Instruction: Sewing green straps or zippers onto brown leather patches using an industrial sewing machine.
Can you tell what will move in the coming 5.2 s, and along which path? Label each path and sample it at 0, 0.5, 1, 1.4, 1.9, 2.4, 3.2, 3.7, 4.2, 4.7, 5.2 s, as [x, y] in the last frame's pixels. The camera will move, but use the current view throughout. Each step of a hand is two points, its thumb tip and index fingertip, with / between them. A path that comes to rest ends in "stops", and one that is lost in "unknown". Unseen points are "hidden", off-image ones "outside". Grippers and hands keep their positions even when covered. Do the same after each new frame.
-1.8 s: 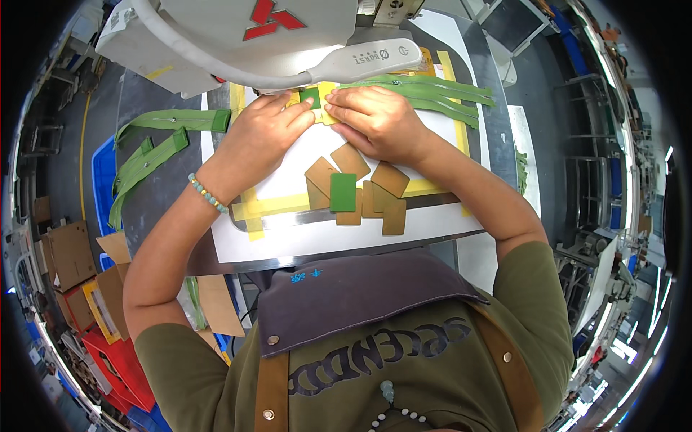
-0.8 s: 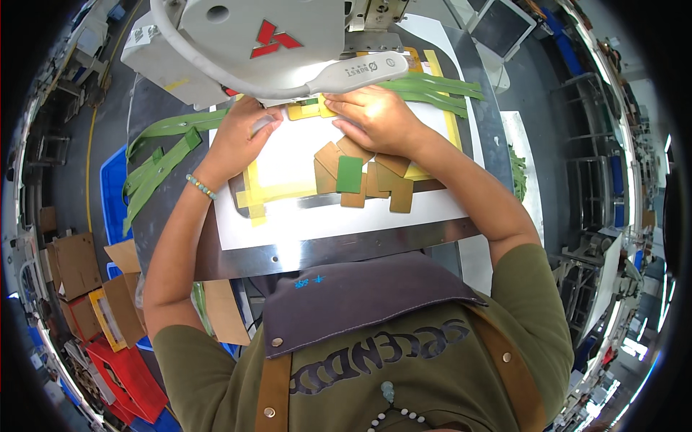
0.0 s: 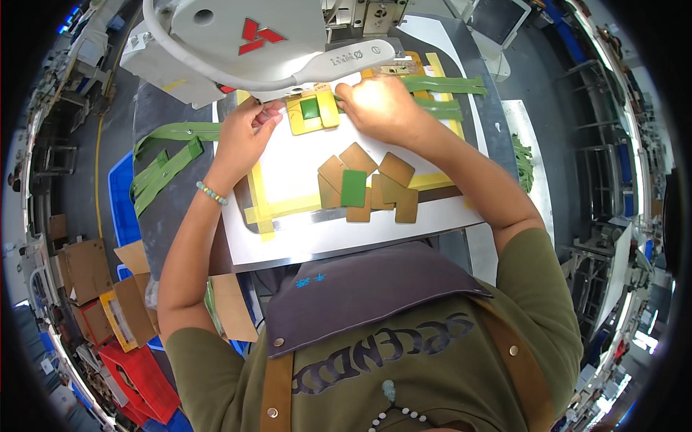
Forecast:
green zipper: [398, 107] [266, 184] [174, 159] [183, 145] stops
green zipper with end tab: [171, 131] [188, 128] [178, 140] hidden hidden hidden hidden hidden hidden hidden hidden
brown leather patch: [397, 170] [397, 170] [397, 170] [391, 168] [366, 169] [353, 184] [336, 173] [303, 114] [312, 101] [314, 99] [307, 99]
brown leather patch: [407, 207] [407, 207] [407, 207] [407, 207] [391, 199] hidden hidden [339, 161] stops
green leather patch: [354, 188] [354, 188] [354, 188] [354, 188] [340, 188] [330, 194] stops
left hand: [277, 120]/[276, 108] [291, 146]/[291, 122] [165, 120]/[181, 109] [113, 176]/[104, 180] [320, 201]/[324, 153] [332, 201]/[341, 157] [318, 189]/[331, 178] [289, 143]/[303, 125] [292, 126]/[304, 111] [297, 123]/[310, 109] [293, 128]/[304, 111]
right hand: [344, 105]/[348, 98] [314, 228]/[301, 211] [363, 131]/[359, 117] [401, 169]/[399, 151] [384, 173]/[383, 155] [366, 192]/[356, 170] [346, 178]/[353, 192] [336, 122]/[329, 109] [342, 113]/[333, 105] [338, 115]/[328, 105] [331, 125]/[322, 108]

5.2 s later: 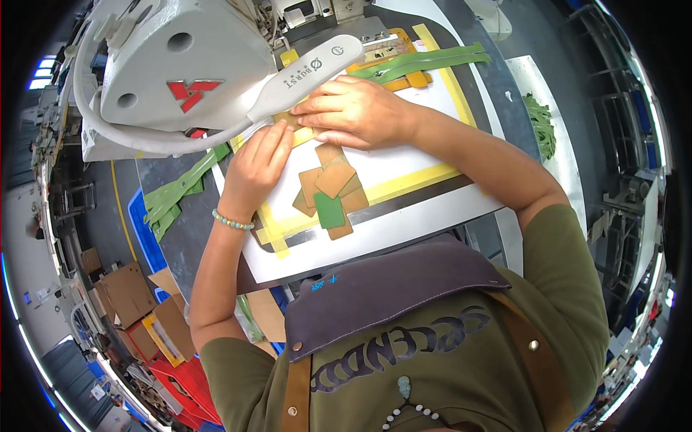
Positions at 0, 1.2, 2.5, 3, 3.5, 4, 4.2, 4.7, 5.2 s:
green zipper: [413, 63] [413, 63] [389, 84] [378, 84] [374, 86] [382, 86] [380, 86] [387, 84] [388, 84]
yellow taped jig flap: [290, 58] [290, 58] [290, 58] [290, 58] [290, 58] [290, 58] [290, 58] [318, 116] hidden
left hand: [282, 148]/[288, 130] [284, 138]/[289, 128] [274, 145]/[278, 131] [299, 147]/[296, 126] [301, 145]/[297, 127] [302, 144]/[297, 124] [300, 145]/[296, 126] [300, 145]/[295, 126] [286, 157]/[286, 127]
right hand: [320, 138]/[307, 121] [309, 137]/[305, 131] [340, 98]/[342, 94] [325, 97]/[320, 89] [307, 51]/[302, 37] [356, 104]/[346, 101] [357, 102]/[347, 101] [335, 136]/[313, 119] [332, 157]/[305, 130]

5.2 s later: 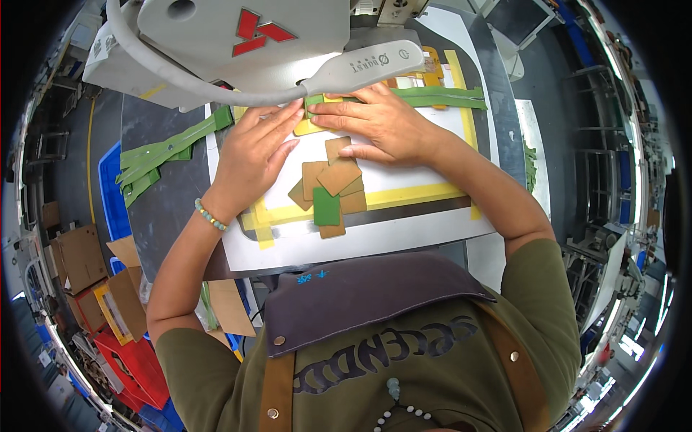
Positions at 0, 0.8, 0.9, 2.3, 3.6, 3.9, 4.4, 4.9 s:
left hand: [292, 144]/[302, 112] [311, 135]/[315, 111] [311, 135]/[315, 110] [292, 141]/[305, 118] [290, 142]/[313, 123] [292, 138]/[308, 123] stops
right hand: [340, 154]/[319, 121] [345, 145]/[334, 123] [345, 145]/[333, 122] [340, 150]/[329, 112] [339, 148]/[328, 111] [345, 142]/[333, 112] [353, 137]/[339, 111] [354, 135]/[337, 113]

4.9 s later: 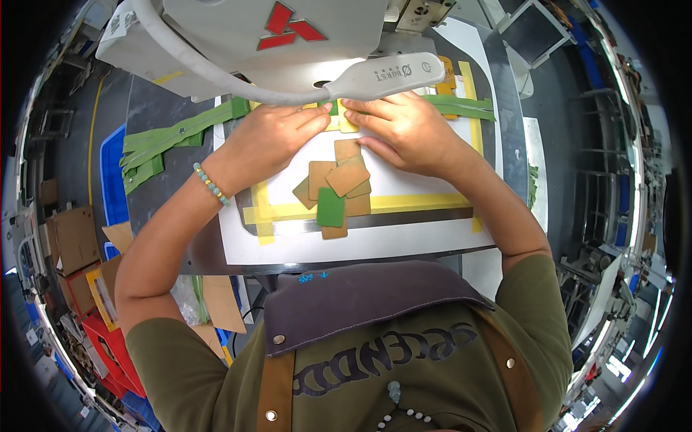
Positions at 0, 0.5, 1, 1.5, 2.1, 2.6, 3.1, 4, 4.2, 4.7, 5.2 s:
green zipper: [428, 104] [430, 101] [437, 95] [442, 92] [336, 176] [347, 181] [334, 175] [208, 187] [200, 189] [209, 199] [211, 181]
brown leather patch: [331, 107] [330, 104] [329, 103] [327, 101] [312, 125] [305, 148] [274, 142] [229, 126] [234, 130] [261, 146] [268, 116]
brown leather patch: [347, 176] [347, 176] [347, 176] [347, 176] hidden hidden hidden [357, 181] [361, 179] stops
left hand: [306, 132]/[322, 118] [308, 127]/[319, 113] [293, 128]/[305, 111] [272, 111]/[269, 98] [305, 146]/[312, 125] [311, 151]/[321, 118] [282, 159]/[282, 103] [207, 149]/[212, 121] [195, 160]/[210, 133] [214, 176]/[242, 162] [211, 156]/[237, 127]
right hand: [366, 139]/[351, 116] [358, 138]/[349, 115] [358, 130]/[357, 111] [370, 93]/[376, 81] [351, 209]/[359, 197] [346, 194]/[361, 178] [353, 182]/[366, 170] [375, 191]/[364, 170] [370, 195]/[360, 168] [328, 174]/[328, 157] [336, 142]/[336, 124]

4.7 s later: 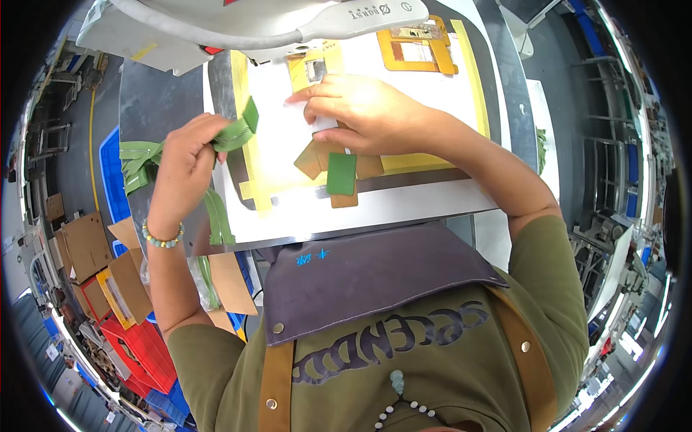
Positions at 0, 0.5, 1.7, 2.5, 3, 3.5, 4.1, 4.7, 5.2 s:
green zipper: [200, 173] [201, 156] [161, 119] stops
brown leather patch: [249, 114] [254, 85] [217, 83] [217, 83] [217, 83] [217, 83] [217, 83] [217, 83] hidden
brown leather patch: [356, 135] [357, 134] [355, 102] [272, 89] [275, 85] [303, 69] [310, 69] [317, 68] [306, 68]
yellow taped jig flap: [334, 59] [334, 59] [334, 59] [335, 72] [335, 67] hidden hidden [324, 11] [324, 11]
left hand: [204, 151]/[231, 133] [199, 132]/[223, 99] [263, 151]/[274, 125] [258, 117]/[271, 95] [261, 113]/[276, 90] [286, 100]/[306, 78] [293, 93]/[306, 75] [295, 96]/[308, 85] [283, 95]/[295, 80]
right hand: [321, 134]/[320, 117] [326, 100]/[324, 83] [366, 119]/[359, 100] [339, 75]/[322, 48] [338, 61]/[336, 56] [342, 90]/[332, 74] [347, 87]/[335, 69] [337, 95]/[326, 76] [336, 106]/[321, 77]

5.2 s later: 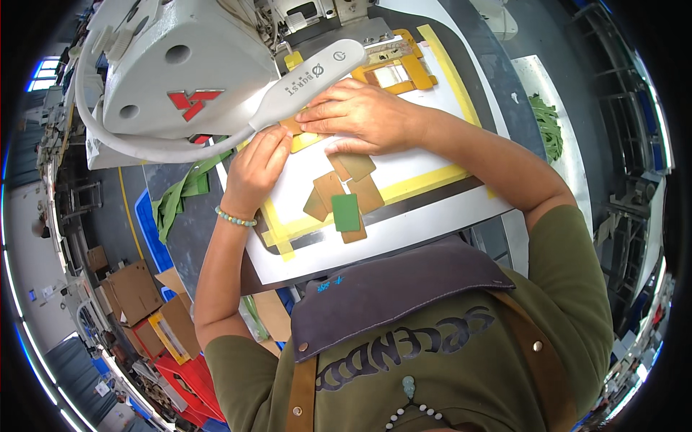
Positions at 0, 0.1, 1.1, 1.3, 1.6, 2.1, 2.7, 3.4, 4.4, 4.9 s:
brown leather patch: [290, 126] [291, 127] [302, 122] [303, 115] [297, 121] [293, 124] stops
left hand: [281, 151]/[287, 136] [285, 148]/[289, 135] [284, 153]/[289, 146] [290, 147]/[294, 144] [284, 150]/[290, 138] [265, 147]/[280, 130] [252, 164]/[261, 155] [246, 158]/[252, 151] [254, 157]/[258, 148] [255, 158]/[261, 148]
right hand: [327, 152]/[309, 128] [327, 152]/[307, 130] [333, 105]/[316, 101] [329, 107]/[315, 105] [322, 123]/[311, 119] [503, 25]/outside [514, 137]/[507, 110] [521, 143]/[528, 122] [511, 114]/[507, 99] [500, 102]/[503, 99]

